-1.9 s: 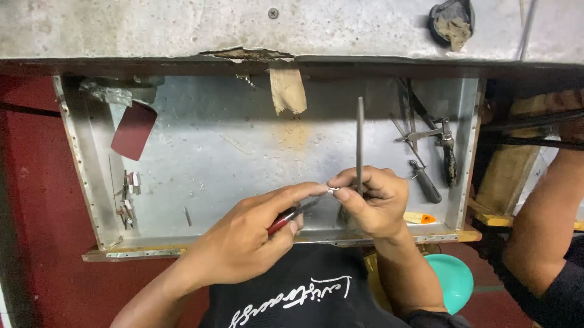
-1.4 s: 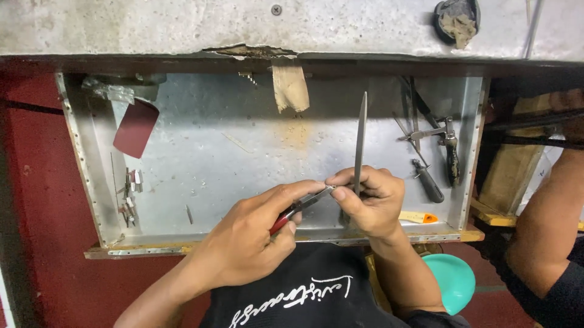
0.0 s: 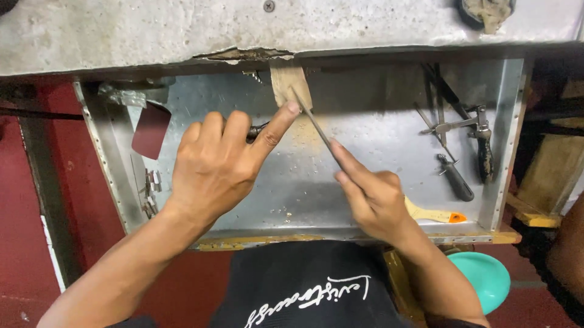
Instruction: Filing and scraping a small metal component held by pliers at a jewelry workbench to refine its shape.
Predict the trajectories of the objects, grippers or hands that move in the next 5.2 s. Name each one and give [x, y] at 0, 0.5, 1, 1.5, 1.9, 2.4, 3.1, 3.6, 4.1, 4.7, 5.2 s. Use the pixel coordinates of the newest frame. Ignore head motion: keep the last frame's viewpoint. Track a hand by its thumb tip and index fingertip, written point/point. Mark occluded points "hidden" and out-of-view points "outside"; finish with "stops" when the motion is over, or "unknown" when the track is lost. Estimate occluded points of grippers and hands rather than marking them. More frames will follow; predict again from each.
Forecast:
metal hand file: [323, 137] [318, 132] [313, 128] [327, 146] [319, 136] [321, 142] [319, 133] [316, 130] [328, 136] [333, 126] [317, 149]
small metal jewelry component: [300, 111] hidden hidden hidden [300, 112] hidden hidden hidden [289, 105] stops
left hand: [232, 129]/[294, 107] [235, 128]/[294, 107] [237, 129]/[293, 103] [237, 131]/[293, 104] [235, 127]/[294, 107] [236, 129]/[292, 105] [236, 127]/[294, 106] [252, 135]/[287, 109] [265, 148]/[284, 103] [256, 139]/[283, 103] [269, 148]/[275, 104]
right hand: [341, 175]/[338, 148] [335, 170]/[333, 142] [327, 167]/[327, 140] [338, 181]/[339, 156] [332, 174]/[332, 146] [337, 181]/[336, 153] [334, 167]/[332, 140] [334, 166]/[332, 137] [337, 176]/[339, 144] [350, 151]/[343, 123] [321, 181]/[324, 155]

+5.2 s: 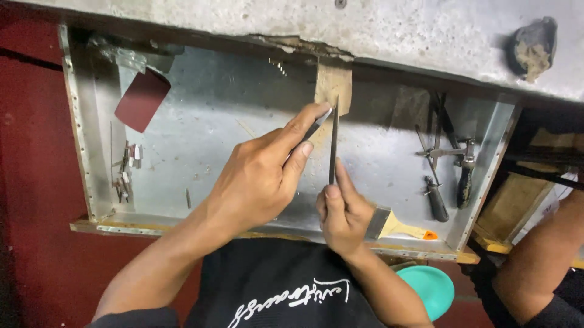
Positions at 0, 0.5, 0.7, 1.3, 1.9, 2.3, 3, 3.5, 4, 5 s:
red-handled pliers: [303, 138] [296, 145] [294, 148] [305, 203] [310, 217] [307, 219] [306, 209] [272, 125] [279, 127] [282, 125]
metal hand file: [334, 155] [384, 132] [356, 91] [400, 137] [391, 158] [388, 165] [371, 146] [340, 149] [343, 153] [345, 153]
small metal jewelry component: [333, 108] [332, 110] [340, 131] [359, 183] [357, 192] [355, 199] [336, 147] [323, 111] stops
left hand: [306, 148]/[323, 105] [304, 151]/[324, 105] [299, 154]/[323, 104] [285, 220]/[340, 176] [295, 234]/[350, 194] [290, 239]/[347, 195] [304, 225]/[337, 177] [265, 120]/[317, 103] [263, 123]/[321, 99] [256, 116]/[322, 98]
right hand: [332, 188]/[340, 162] [358, 162]/[366, 143] [354, 114]/[354, 100] [368, 182]/[366, 174] [364, 189]/[363, 181] [361, 196]/[361, 187] [349, 186]/[356, 166] [349, 190]/[354, 161] [353, 190]/[358, 168] [356, 187]/[360, 167]

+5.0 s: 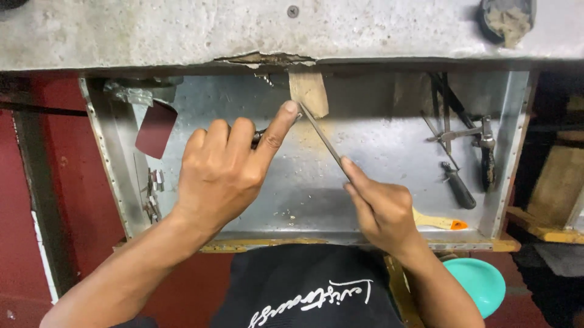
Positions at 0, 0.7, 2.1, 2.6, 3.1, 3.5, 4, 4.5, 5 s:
red-handled pliers: [258, 137] [258, 138] [269, 137] [269, 137] [268, 137] [269, 136] [285, 152] [275, 147] [278, 154]
metal hand file: [334, 152] [333, 155] [327, 134] [333, 144] [331, 140] [343, 153] [351, 139] [342, 143] [350, 140]
left hand: [234, 132]/[291, 104] [240, 134]/[291, 104] [243, 137]/[306, 109] [246, 133]/[307, 108] [246, 131]/[306, 109] [248, 133]/[308, 110] [288, 164]/[299, 120] [278, 155]/[298, 113] [283, 166]/[302, 118]
right hand: [351, 184]/[349, 164] [350, 186]/[348, 165] [344, 172]/[344, 146] [348, 181]/[349, 156] [349, 175]/[348, 150] [360, 185]/[358, 160] [353, 178]/[354, 160] [352, 175]/[352, 146] [355, 163]/[360, 137]

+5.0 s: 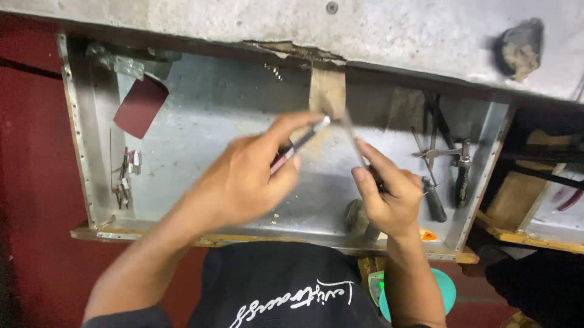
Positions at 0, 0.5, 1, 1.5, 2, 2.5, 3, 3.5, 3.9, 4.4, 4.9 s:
red-handled pliers: [290, 151] [313, 217] [315, 227] [307, 203] [284, 135] [288, 131] stops
metal hand file: [356, 146] [392, 156] [394, 158] [378, 143] [352, 165] [350, 160] [336, 140] [348, 161] [344, 157] [337, 146] [336, 148]
small metal jewelry component: [328, 119] [357, 193] [357, 201] [345, 161] [332, 118] [336, 118] [331, 119] stops
left hand: [295, 164]/[318, 117] [304, 238]/[356, 186] [303, 247]/[349, 200] [309, 217]/[330, 179] [275, 131]/[322, 118] [278, 124]/[327, 114] [267, 122]/[325, 113] [260, 126]/[327, 112] [269, 121]/[328, 112] [271, 117]/[328, 112] [269, 123]/[324, 113]
right hand: [358, 168]/[366, 144] [350, 199]/[364, 187] [358, 202]/[360, 193] [365, 190]/[365, 167] [364, 200]/[368, 182] [367, 198]/[367, 169] [352, 183]/[352, 153] [363, 198]/[365, 170] [358, 192]/[359, 167] [352, 183]/[352, 154] [347, 185]/[351, 160]

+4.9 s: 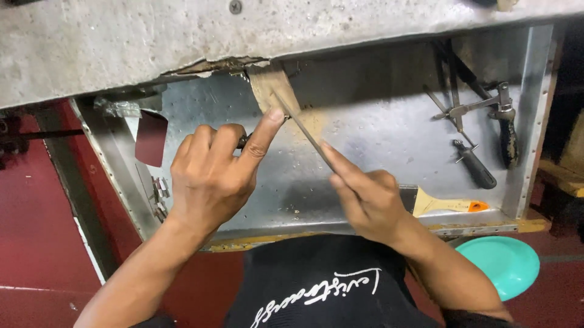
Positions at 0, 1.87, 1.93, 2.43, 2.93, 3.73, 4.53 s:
red-handled pliers: [244, 141] [271, 249] [255, 258] hidden hidden [280, 249] [205, 214]
metal hand file: [313, 142] [402, 138] [406, 134] [410, 128] [408, 135] [403, 140] [357, 156]
small metal jewelry component: [288, 117] [350, 211] [355, 211] [354, 210] [350, 213] [331, 223] hidden
left hand: [227, 137]/[277, 114] [273, 260]/[303, 216] [274, 274]/[275, 226] unknown
right hand: [335, 178]/[330, 153] [345, 219]/[350, 205] [349, 218]/[353, 206] [344, 215]/[349, 198] [339, 220]/[345, 204] [336, 223]/[340, 214] [371, 167]/[362, 162]

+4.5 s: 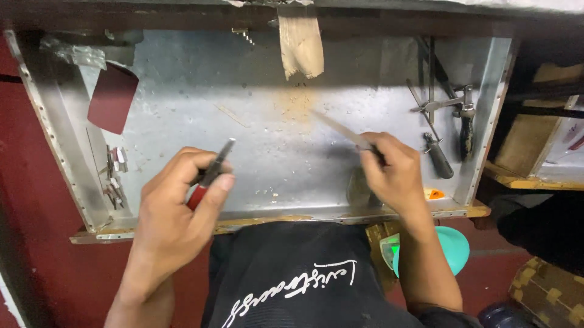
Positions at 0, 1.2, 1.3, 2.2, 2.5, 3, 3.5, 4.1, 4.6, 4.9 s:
red-handled pliers: [208, 178] [233, 123] [236, 121] [290, 185] [285, 188] [272, 203] [285, 208] [298, 198] stops
metal hand file: [354, 138] [341, 141] [347, 135] [360, 149] [354, 157] [347, 175] [353, 190] [390, 152] [379, 159] [376, 151]
small metal jewelry component: hidden hidden hidden hidden hidden [302, 191] [318, 188] [337, 184] [331, 186] [329, 184]
left hand: [227, 177]/[225, 169] [221, 124]/[226, 126] [224, 120]/[227, 125] [296, 185]/[291, 176] [288, 183]/[290, 179] [291, 193]/[294, 185] [299, 196]/[304, 187] [277, 212]/[312, 178] [282, 217]/[316, 180] [281, 212]/[313, 176]
right hand: [366, 149]/[358, 144] [331, 155]/[333, 155] [336, 153]/[338, 152] [316, 178]/[327, 168] [316, 176]/[324, 169] [307, 189]/[307, 184] [315, 198]/[314, 191] [342, 185]/[339, 187] [337, 188]/[335, 189] [335, 187]/[333, 184]

